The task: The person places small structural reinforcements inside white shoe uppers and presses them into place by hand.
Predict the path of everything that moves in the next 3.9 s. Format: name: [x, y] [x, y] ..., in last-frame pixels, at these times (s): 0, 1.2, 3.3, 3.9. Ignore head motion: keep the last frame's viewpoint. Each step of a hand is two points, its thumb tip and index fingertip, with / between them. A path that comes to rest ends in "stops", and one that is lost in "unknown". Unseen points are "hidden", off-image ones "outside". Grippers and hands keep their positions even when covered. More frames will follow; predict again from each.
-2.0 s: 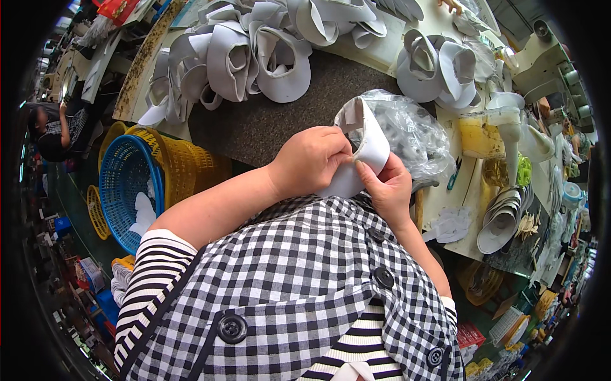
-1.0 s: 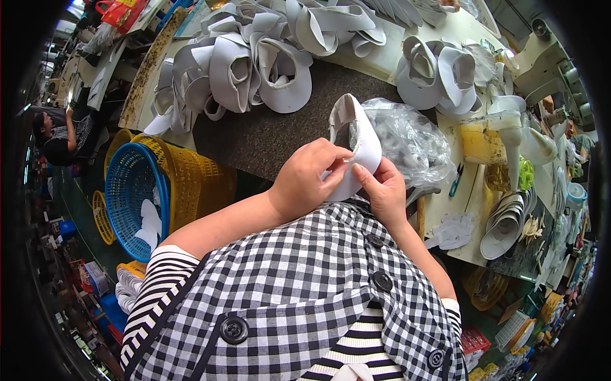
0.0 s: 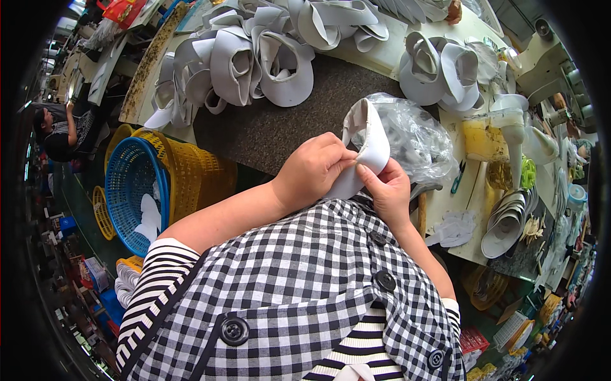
white shoe upper: [366, 148] [355, 141] [357, 152] [366, 142]
right hand: [361, 168]/[362, 156] [363, 159]/[360, 144] [367, 151]/[364, 140] [358, 167]/[367, 143]

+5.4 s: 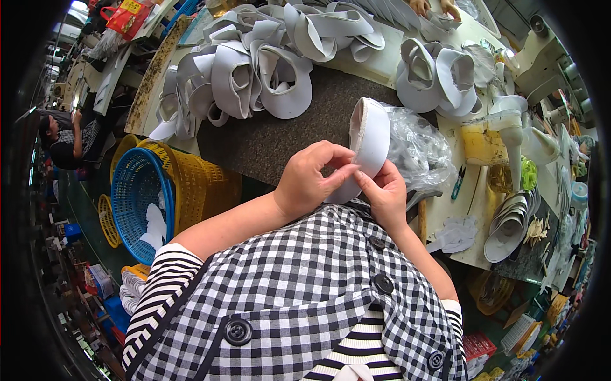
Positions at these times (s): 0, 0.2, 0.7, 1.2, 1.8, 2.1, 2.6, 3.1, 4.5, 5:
white shoe upper: [367, 148] [373, 148] [372, 147] [342, 147] [335, 138] [322, 146] [328, 136] [340, 135] [466, 80] [468, 80]
left hand: [349, 166]/[348, 156] [351, 168]/[351, 160] [329, 175]/[328, 171] [312, 146]/[335, 148] [326, 175]/[328, 151] [322, 150]/[329, 134] [333, 161]/[340, 142] [349, 175]/[353, 164] [380, 143]/[381, 145] [362, 167]/[361, 156]
right hand: [358, 173]/[359, 158] [357, 174]/[359, 161] [370, 167]/[372, 153] [375, 159]/[372, 140] [340, 168]/[346, 164] [337, 177]/[339, 171] [355, 167]/[350, 145] [384, 154]/[371, 145] [471, 94]/[463, 96] [409, 162]/[406, 157]

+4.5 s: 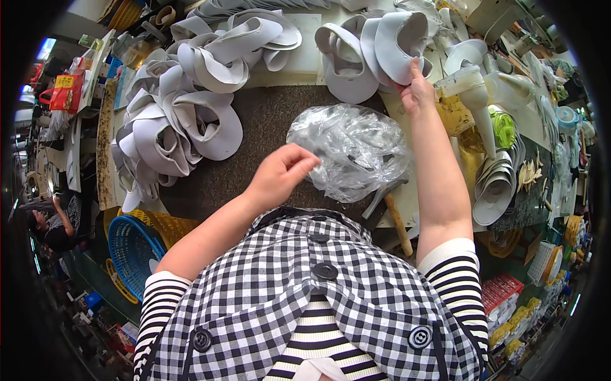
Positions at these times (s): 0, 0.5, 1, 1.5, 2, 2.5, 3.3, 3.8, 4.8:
clear plastic bag of silver bows: [350, 152] [344, 147] [329, 160] [345, 146] [332, 138] [323, 155] [346, 135] [352, 139] [351, 132]
left hand: [313, 164]/[317, 163] [313, 182]/[308, 169] [302, 176]/[269, 147] [287, 128]/[295, 125] [295, 126]/[295, 117] [260, 129]/[276, 127] [290, 112]/[305, 121] [312, 136]/[306, 118] [318, 149]/[331, 141]
right hand: [413, 59]/[406, 61] [357, 164]/[354, 159] [358, 168]/[363, 153] [406, 141]/[395, 133] [388, 139]/[385, 140] [391, 177]/[393, 167] [415, 130]/[399, 130] [343, 187]/[341, 180] [369, 153]/[373, 138]

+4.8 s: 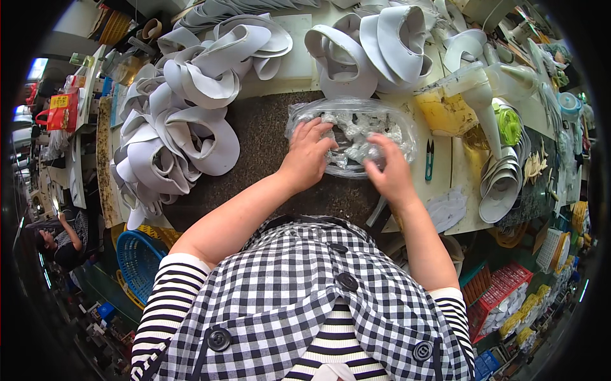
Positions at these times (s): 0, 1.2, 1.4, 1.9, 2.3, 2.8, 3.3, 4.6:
small silver bow: hidden hidden [367, 157] [363, 151] [360, 148] [345, 162] stops
left hand: [319, 155]/[332, 147] [353, 167]/[358, 163] [344, 167]/[345, 165] [356, 160]/[360, 148] [354, 157]/[357, 142] [353, 212]/[360, 183] [343, 229]/[351, 206] [332, 235]/[338, 231]
right hand: [373, 158]/[376, 142] [384, 154]/[386, 145] [388, 157]/[389, 151] [373, 151]/[376, 149] [377, 147]/[378, 144] [355, 185]/[340, 181] [350, 206]/[329, 201] [349, 230]/[332, 228]

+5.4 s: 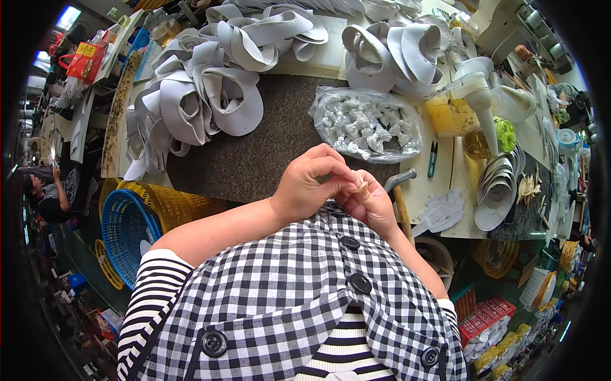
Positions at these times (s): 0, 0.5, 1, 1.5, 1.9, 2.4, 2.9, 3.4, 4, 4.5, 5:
small silver bow: [355, 150] [355, 150] [355, 150] [358, 152] [359, 166] [354, 171] [354, 176] [354, 176] [354, 173] [353, 166] [355, 164]
left hand: [350, 188]/[350, 179] [346, 183]/[348, 181] [354, 180]/[360, 162] [350, 156]/[350, 149] [362, 168]/[363, 153] [354, 165]/[357, 161] [357, 175]/[356, 169] [352, 168]/[354, 168] [351, 163]/[355, 168] [348, 156]/[355, 156] [346, 166]/[347, 161]
right hand: [365, 183]/[354, 182] [366, 186]/[355, 184] [377, 195]/[373, 194] [396, 177]/[389, 174] [373, 169]/[374, 164] [368, 181]/[367, 180] [365, 182]/[364, 182] [366, 181]/[367, 174] [364, 173]/[366, 174] [365, 163]/[356, 161] [357, 169]/[354, 166]

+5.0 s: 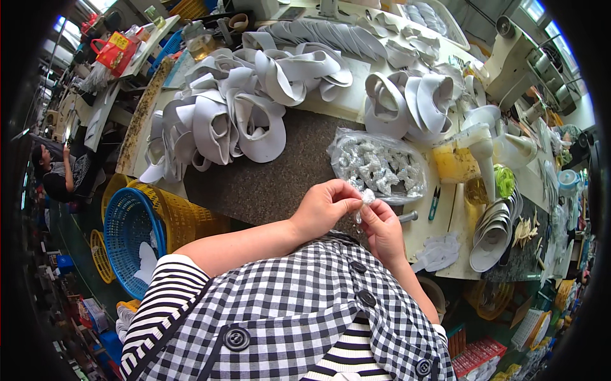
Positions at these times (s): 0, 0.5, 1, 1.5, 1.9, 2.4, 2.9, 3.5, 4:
small silver bow: [364, 203] [361, 217] [336, 206] [369, 194] [361, 181] [377, 158] [367, 209] [364, 234] [370, 225]
white shoe upper: [309, 66] [309, 66] [309, 66] [311, 67] [322, 66] [360, 133] [357, 183] [362, 197] [353, 188]
left hand: [357, 204]/[358, 200] [353, 216]/[356, 210] [329, 205]/[331, 203] [324, 67]/[324, 58] [320, 69]/[321, 57] [349, 152]/[353, 134] [347, 195]/[346, 190] [346, 208]/[344, 208] [314, 199]/[315, 192]
right hand: [366, 208]/[363, 205] [367, 215]/[355, 211] [344, 205]/[333, 210] [373, 193]/[362, 196] [364, 179]/[353, 181] [371, 167]/[372, 156] [361, 205]/[366, 199] [361, 220]/[365, 220] [361, 220]/[371, 215]

